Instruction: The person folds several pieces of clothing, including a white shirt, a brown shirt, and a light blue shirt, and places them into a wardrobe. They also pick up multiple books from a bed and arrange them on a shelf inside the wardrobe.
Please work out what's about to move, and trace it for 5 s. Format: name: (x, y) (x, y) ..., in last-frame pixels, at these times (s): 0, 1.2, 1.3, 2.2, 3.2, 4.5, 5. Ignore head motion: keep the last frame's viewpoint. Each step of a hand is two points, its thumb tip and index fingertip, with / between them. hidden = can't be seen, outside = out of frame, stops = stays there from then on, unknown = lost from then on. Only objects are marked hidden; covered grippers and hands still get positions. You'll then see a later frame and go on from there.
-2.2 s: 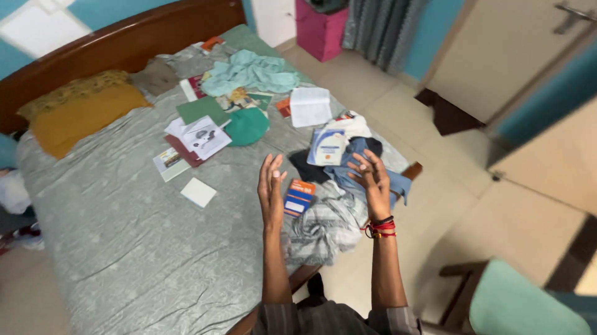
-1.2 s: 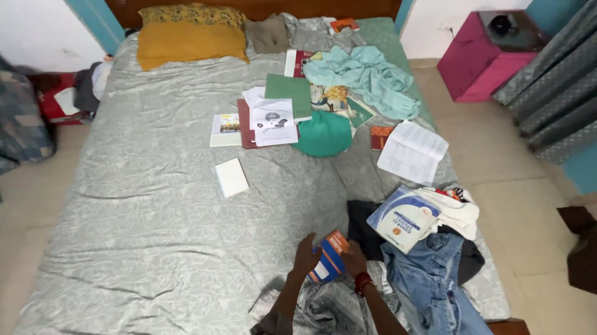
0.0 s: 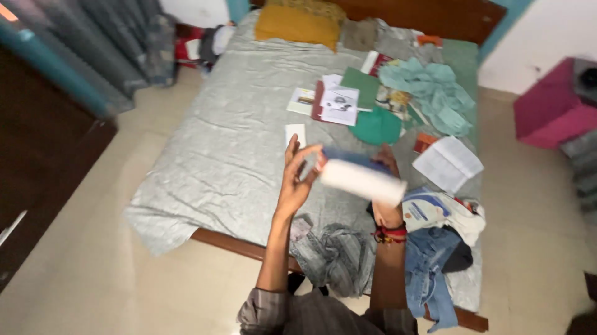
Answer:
blue and orange book: (361, 174) outside outside outside outside outside outside
left hand: (322, 167)/(314, 148) outside outside outside outside outside outside
right hand: (372, 181)/(376, 156) outside outside outside outside outside outside

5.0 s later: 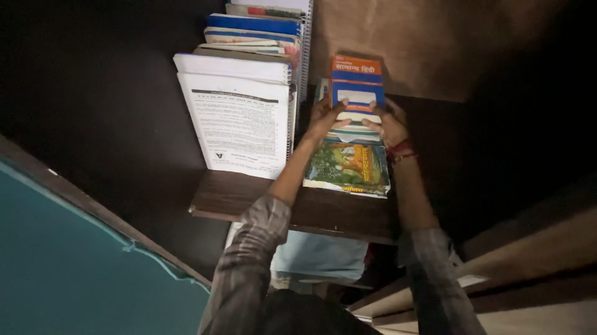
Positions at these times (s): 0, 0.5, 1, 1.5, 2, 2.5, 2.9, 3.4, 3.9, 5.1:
blue and orange book: (357, 88) (346, 93) (341, 89) (346, 93) (338, 113) (338, 113) (338, 113) hidden hidden hidden
left hand: (345, 101)/(344, 96) (335, 118)/(327, 101) (329, 116)/(324, 95) (328, 117)/(321, 98) (324, 147)/(314, 117) (292, 259)/(279, 212) outside/(373, 292) outside unknown
right hand: (373, 102)/(369, 98) (356, 104)/(359, 99) (355, 105)/(362, 95) (353, 110)/(365, 97) (368, 124)/(380, 117) (421, 280)/(434, 234) outside unknown

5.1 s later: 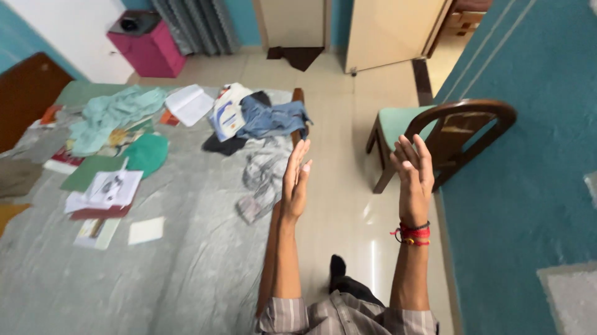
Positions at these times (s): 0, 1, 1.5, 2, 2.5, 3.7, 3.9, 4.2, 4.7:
left hand: (304, 166)/(300, 142) (403, 25)/(404, 9) outside outside outside outside outside outside outside
right hand: (407, 163)/(415, 135) (474, 39)/(489, 18) outside outside outside outside outside outside outside

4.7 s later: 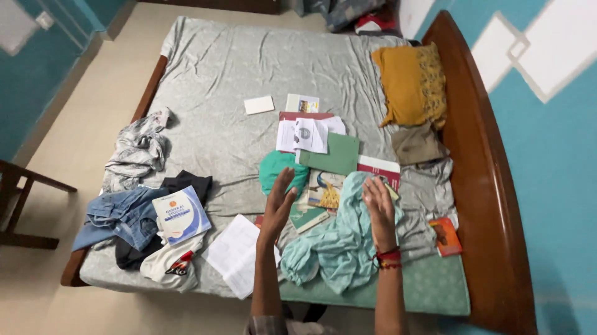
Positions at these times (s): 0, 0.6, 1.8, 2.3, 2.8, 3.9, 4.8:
peacock cover notebook: (326, 190) (326, 190) (322, 194) (284, 186) (167, 227) outside outside
left hand: (295, 190)/(287, 169) (310, 190)/(305, 184) (296, 196)/(296, 189) (237, 249)/(233, 221) outside outside outside
right hand: (370, 195)/(376, 177) (321, 202)/(321, 197) (337, 209)/(340, 194) (304, 244)/(314, 198) outside/(96, 295) outside outside

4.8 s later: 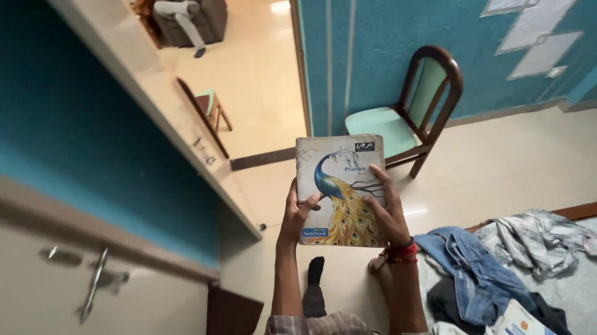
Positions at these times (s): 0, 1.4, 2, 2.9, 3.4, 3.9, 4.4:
peacock cover notebook: (341, 191) (514, 22) outside outside outside outside outside
left hand: (318, 196)/(309, 172) (487, 44)/(500, 31) (576, 15)/(593, 4) outside outside outside outside
right hand: (367, 199)/(371, 168) (520, 62)/(541, 51) outside outside outside outside outside

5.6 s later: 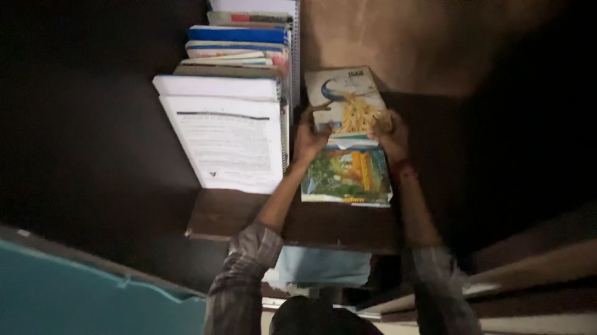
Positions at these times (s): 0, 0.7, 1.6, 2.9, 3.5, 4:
peacock cover notebook: (345, 102) (347, 95) (335, 110) hidden hidden hidden
left hand: (329, 124)/(319, 106) (335, 128)/(319, 98) (334, 219)/(314, 184) unknown
right hand: (372, 129)/(377, 112) (365, 133)/(380, 116) (406, 214)/(414, 189) unknown

